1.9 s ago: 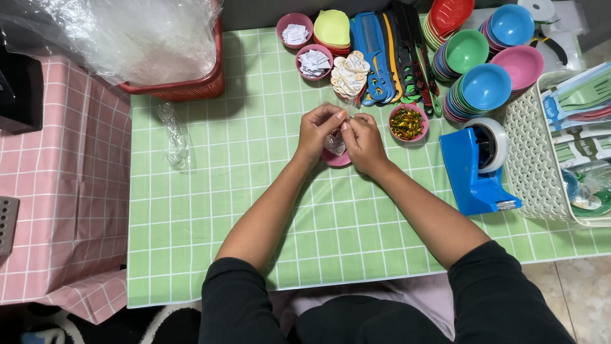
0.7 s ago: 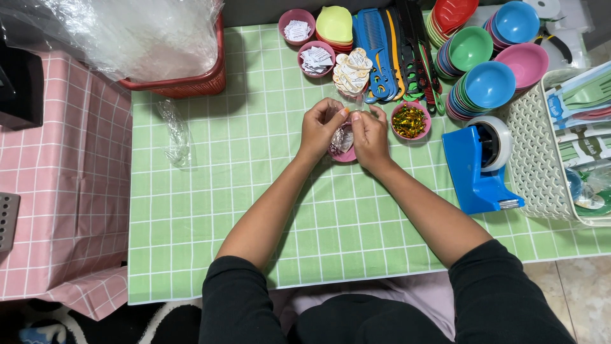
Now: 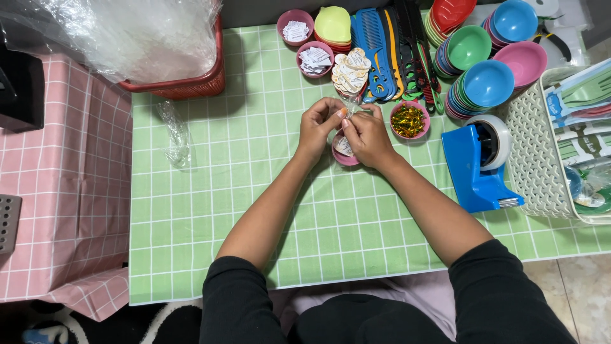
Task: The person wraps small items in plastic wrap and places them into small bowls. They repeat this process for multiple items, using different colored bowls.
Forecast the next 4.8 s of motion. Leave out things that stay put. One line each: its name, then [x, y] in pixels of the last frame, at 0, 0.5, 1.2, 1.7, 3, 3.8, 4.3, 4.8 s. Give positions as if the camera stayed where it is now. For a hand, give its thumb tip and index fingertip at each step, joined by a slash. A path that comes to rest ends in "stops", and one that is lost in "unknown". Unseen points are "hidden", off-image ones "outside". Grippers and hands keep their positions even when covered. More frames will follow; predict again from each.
pink bowl wrapped in clear bag: [346, 147] [344, 147] [347, 141] [346, 144] [345, 140] [357, 131] [342, 143] [341, 161]
left hand: [345, 110]/[345, 108] [322, 95]/[328, 85] [346, 108]/[344, 106] [348, 113]/[347, 112] [341, 107]/[341, 92] [347, 111]/[340, 109] [347, 114]/[354, 125] [346, 142]/[353, 139]
right hand: [344, 121]/[351, 135] [345, 120]/[352, 136] [353, 113]/[357, 129] [351, 119]/[355, 134] [353, 112]/[349, 122] [377, 104]/[355, 108] [350, 113]/[334, 93] [330, 129]/[322, 142]

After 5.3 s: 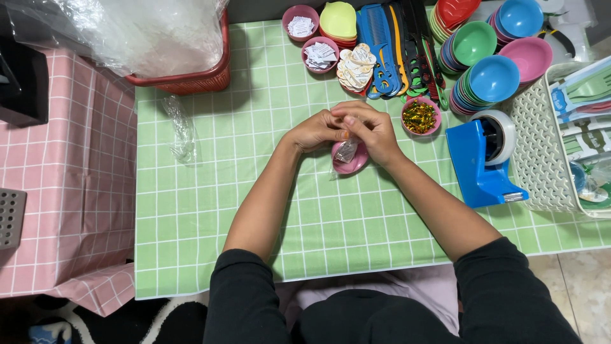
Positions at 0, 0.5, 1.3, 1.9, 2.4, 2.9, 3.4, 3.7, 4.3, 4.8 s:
pink bowl wrapped in clear bag: [348, 156] [352, 145] [350, 142] [350, 142] [349, 140] [349, 139] stops
gold twist tie: hidden hidden hidden hidden [407, 98] [352, 119] [347, 117] [345, 115] stops
left hand: [353, 141]/[354, 138] [355, 128]/[358, 128] [351, 122]/[356, 121] [350, 123]/[355, 121] [349, 121]/[353, 119] [349, 117]/[351, 115] [349, 116]/[351, 110] [350, 118]/[351, 111] [349, 113]/[349, 106] [350, 112]/[350, 104]
right hand: [344, 117]/[334, 114] [414, 99]/[409, 87] [428, 113]/[425, 111] [431, 114]/[426, 111] [414, 96]/[411, 91] [363, 110]/[357, 117] [358, 112]/[350, 119] [356, 112]/[346, 120] [346, 114]/[344, 116] [339, 121]/[340, 116]

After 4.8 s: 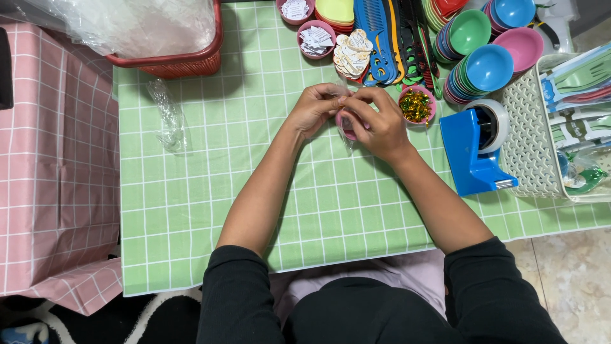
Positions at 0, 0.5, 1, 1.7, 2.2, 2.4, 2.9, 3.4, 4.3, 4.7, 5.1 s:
gold twist tie: [346, 97] [348, 95] [349, 95] [347, 107] [346, 111] [349, 101] [351, 99] [348, 100] [350, 103] [349, 106] [350, 98]
left hand: [351, 99]/[350, 90] [352, 97]/[351, 91] [351, 97]/[348, 91] [350, 100]/[350, 91] [350, 109]/[343, 88] [348, 96]/[342, 86] [347, 95]/[348, 98] [347, 101]/[348, 100] [345, 109]/[348, 102] [347, 110]/[347, 103] [346, 107]/[349, 98]
right hand: [343, 107]/[345, 102] [354, 98]/[349, 98] [354, 97]/[353, 97] [343, 104]/[365, 86] [344, 115]/[347, 102] [349, 106]/[355, 96] [348, 101]/[354, 96] [346, 104]/[354, 101] [349, 104]/[357, 100] [346, 104]/[356, 102] [351, 98]/[360, 88]

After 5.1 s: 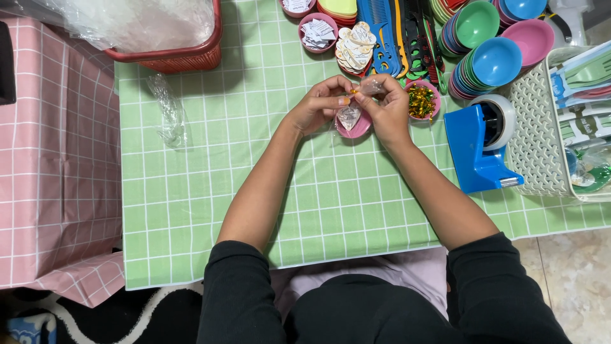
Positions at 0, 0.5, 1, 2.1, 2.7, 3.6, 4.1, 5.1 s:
pink bowl wrapped in clear bag: [352, 119] [351, 117] [354, 111] [353, 101] [449, 95] [573, 163] stops
gold twist tie: [352, 93] [354, 92] [359, 86] [366, 80] [496, 75] hidden hidden hidden
left hand: [349, 102]/[352, 93] [349, 100]/[352, 90] [359, 91]/[354, 84] [364, 93]/[365, 86] [324, 70]/[331, 81] [322, 73]/[329, 81] [324, 72]/[326, 80] [264, 47]/[260, 32]
right hand: [354, 93]/[362, 82] [358, 92]/[362, 78] [366, 88]/[366, 80] [370, 85]/[374, 76] [507, 83]/[517, 72] outside [373, 117]/[370, 88] [336, 116]/[333, 98]

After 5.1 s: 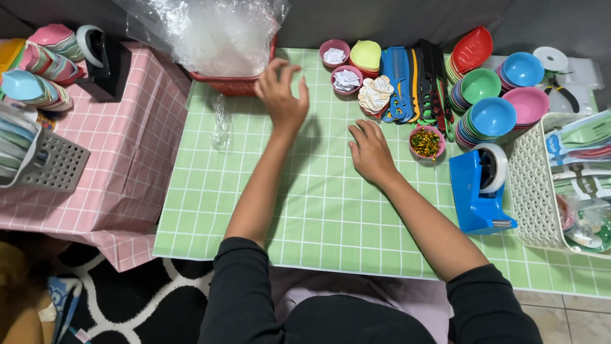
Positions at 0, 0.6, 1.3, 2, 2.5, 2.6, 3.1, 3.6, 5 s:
crumpled clear plastic bag: [221, 122] [221, 114] [350, 138] [363, 131] [363, 128] [365, 129] [359, 130] [363, 133] [355, 141]
small blue bowl: [494, 117] [494, 117] [494, 117] [494, 117] [494, 117] [494, 117] [494, 117] [494, 117] [412, 95]
left hand: [299, 80]/[298, 69] [224, 123]/[219, 116] [350, 120]/[356, 114] [361, 147]/[358, 120] [347, 125]/[339, 111] [346, 122]/[339, 110] [346, 118]/[344, 105] [346, 125]/[350, 124] [350, 131]/[359, 116]
right hand: [351, 142]/[350, 127] [351, 143]/[349, 128] [364, 131]/[381, 106] [383, 120]/[380, 111] [387, 120]/[389, 109] [391, 118]/[393, 108] [382, 118]/[382, 112] [390, 113]/[389, 107] [414, 113]/[411, 97]

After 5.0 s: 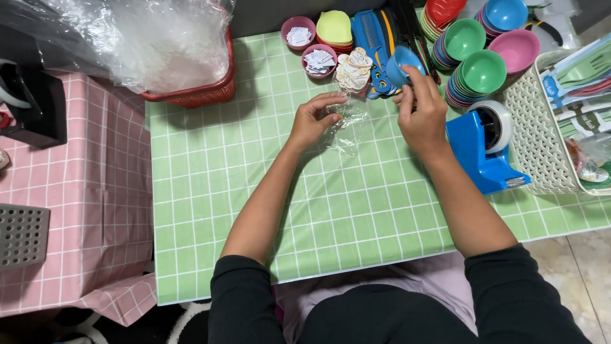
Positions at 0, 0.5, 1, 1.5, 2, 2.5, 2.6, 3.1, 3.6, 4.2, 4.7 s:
crumpled clear plastic bag: [347, 129] [368, 133] [362, 145] [361, 151] [361, 151] [357, 152] [360, 151] [355, 152] [350, 149] [355, 153] [349, 153]
small blue bowl: [405, 67] [400, 67] [392, 68] [384, 82] [369, 89] [366, 97] [365, 97] [361, 99] [362, 96] [363, 109] [362, 111]
left hand: [339, 118]/[345, 100] [362, 122]/[357, 105] [351, 111]/[334, 100] [357, 119]/[348, 113] [357, 120]/[355, 115] [355, 118]/[352, 110] [355, 117]/[351, 109] [356, 115]/[346, 85] [354, 112]/[344, 83] [353, 118]/[349, 91] [350, 112]/[347, 93]
right hand: [409, 87]/[404, 70] [389, 92]/[391, 87] [395, 89]/[397, 85] [374, 103]/[383, 91] [363, 116]/[372, 99] [366, 113]/[369, 108] [366, 113]/[371, 110] [366, 114]/[367, 115] [365, 111]/[366, 114] [366, 110]/[368, 112] [364, 118]/[371, 120]

